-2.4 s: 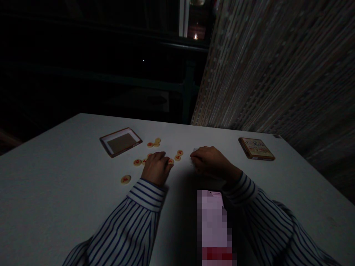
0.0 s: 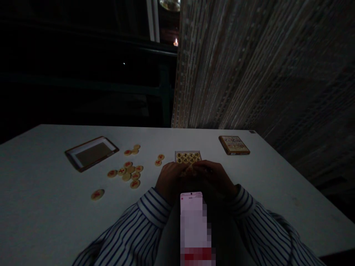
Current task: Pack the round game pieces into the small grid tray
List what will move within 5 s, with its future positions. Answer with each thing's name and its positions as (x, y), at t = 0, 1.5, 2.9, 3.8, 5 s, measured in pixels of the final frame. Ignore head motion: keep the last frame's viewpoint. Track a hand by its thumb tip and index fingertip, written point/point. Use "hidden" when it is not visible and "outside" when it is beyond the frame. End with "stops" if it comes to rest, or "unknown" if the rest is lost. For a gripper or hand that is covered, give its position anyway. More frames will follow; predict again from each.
round wooden game piece with red character: (189, 168) (189, 168) (187, 170) (187, 170) (197, 165)
left hand: (189, 175)/(189, 168) (188, 170)/(189, 164) (184, 169)/(186, 165) (186, 170)/(187, 167) (176, 167)/(176, 165)
right hand: (196, 170)/(193, 166) (194, 171)/(189, 166) (191, 176)/(187, 168) (188, 174)/(184, 170) (199, 174)/(194, 167)

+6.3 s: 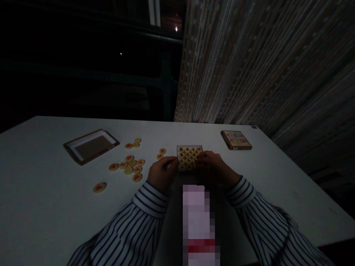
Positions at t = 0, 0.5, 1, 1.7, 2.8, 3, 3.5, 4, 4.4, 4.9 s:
left hand: (178, 161)/(178, 159) (178, 161)/(178, 160) (178, 161)/(178, 160) (159, 151)/(158, 150) (161, 159)/(160, 155) (161, 159)/(160, 156) (161, 158)/(159, 155) (161, 158)/(160, 153) (163, 156)/(162, 148) (169, 156)/(166, 150)
right hand: (200, 170)/(195, 163) (199, 169)/(195, 163) (200, 168)/(195, 162) (209, 154)/(207, 155) (179, 146)/(177, 146) (175, 149)/(174, 148) (177, 150)/(176, 148) (179, 149)/(177, 147) (181, 147)/(179, 146) (189, 151)/(187, 150)

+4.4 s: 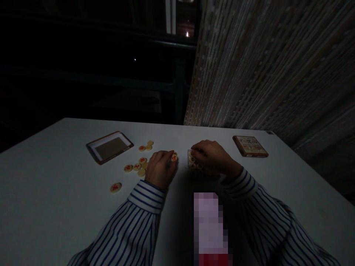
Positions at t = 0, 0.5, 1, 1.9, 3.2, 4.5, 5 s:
round wooden game piece with red character: (174, 157) (178, 158) (191, 156) (197, 162) (201, 160) hidden hidden
left hand: (175, 160)/(174, 152) (181, 161)/(178, 154) (196, 158)/(190, 153) (195, 160)/(196, 158) (185, 158)/(184, 157) stops
right hand: (193, 152)/(192, 150) (202, 156)/(199, 155) (209, 154)/(205, 151) (198, 167)/(194, 160) (204, 173)/(199, 163) (203, 172)/(203, 170) (203, 174)/(202, 169)

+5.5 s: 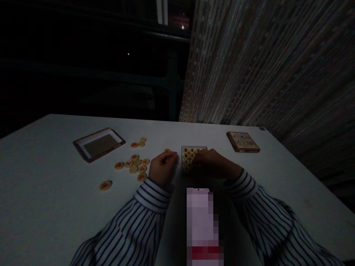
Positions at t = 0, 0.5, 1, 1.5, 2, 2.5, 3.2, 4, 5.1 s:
round wooden game piece with red character: (167, 151) (167, 151) (167, 151) (167, 151) (167, 151) (167, 150) (168, 146) (181, 153) (183, 157)
left hand: (178, 155)/(177, 155) (178, 155)/(177, 155) (175, 153)/(173, 152) (159, 146)/(158, 145) (166, 139)/(164, 136) (168, 153)/(166, 147) (170, 148)/(168, 147) (183, 156)/(182, 152) (183, 160)/(182, 157)
right hand: (196, 171)/(194, 166) (196, 171)/(194, 165) (203, 159)/(201, 157) (204, 153)/(202, 153) (195, 136)/(191, 137) (196, 138)/(193, 138) (194, 140)/(191, 138) (193, 146)/(189, 145) (188, 158)/(183, 157)

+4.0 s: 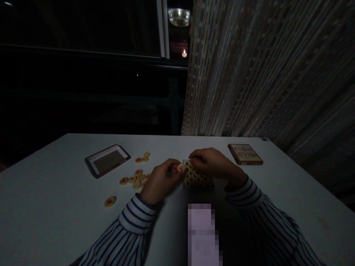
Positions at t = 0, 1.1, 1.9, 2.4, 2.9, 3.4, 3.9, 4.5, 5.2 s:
left hand: (184, 171)/(183, 167) (184, 175)/(184, 171) (181, 172)/(179, 169) (184, 173)/(181, 171) (182, 172)/(181, 170) (180, 171)/(180, 169) (181, 171)/(179, 169) (177, 170)/(176, 170) (177, 170)/(176, 170)
right hand: (193, 161)/(189, 160) (188, 173)/(185, 172) (188, 172)/(184, 168) (187, 173)/(183, 172) (187, 172)/(183, 171) (184, 175)/(180, 170) (184, 177)/(180, 170) (191, 181)/(188, 174) (189, 183)/(191, 182)

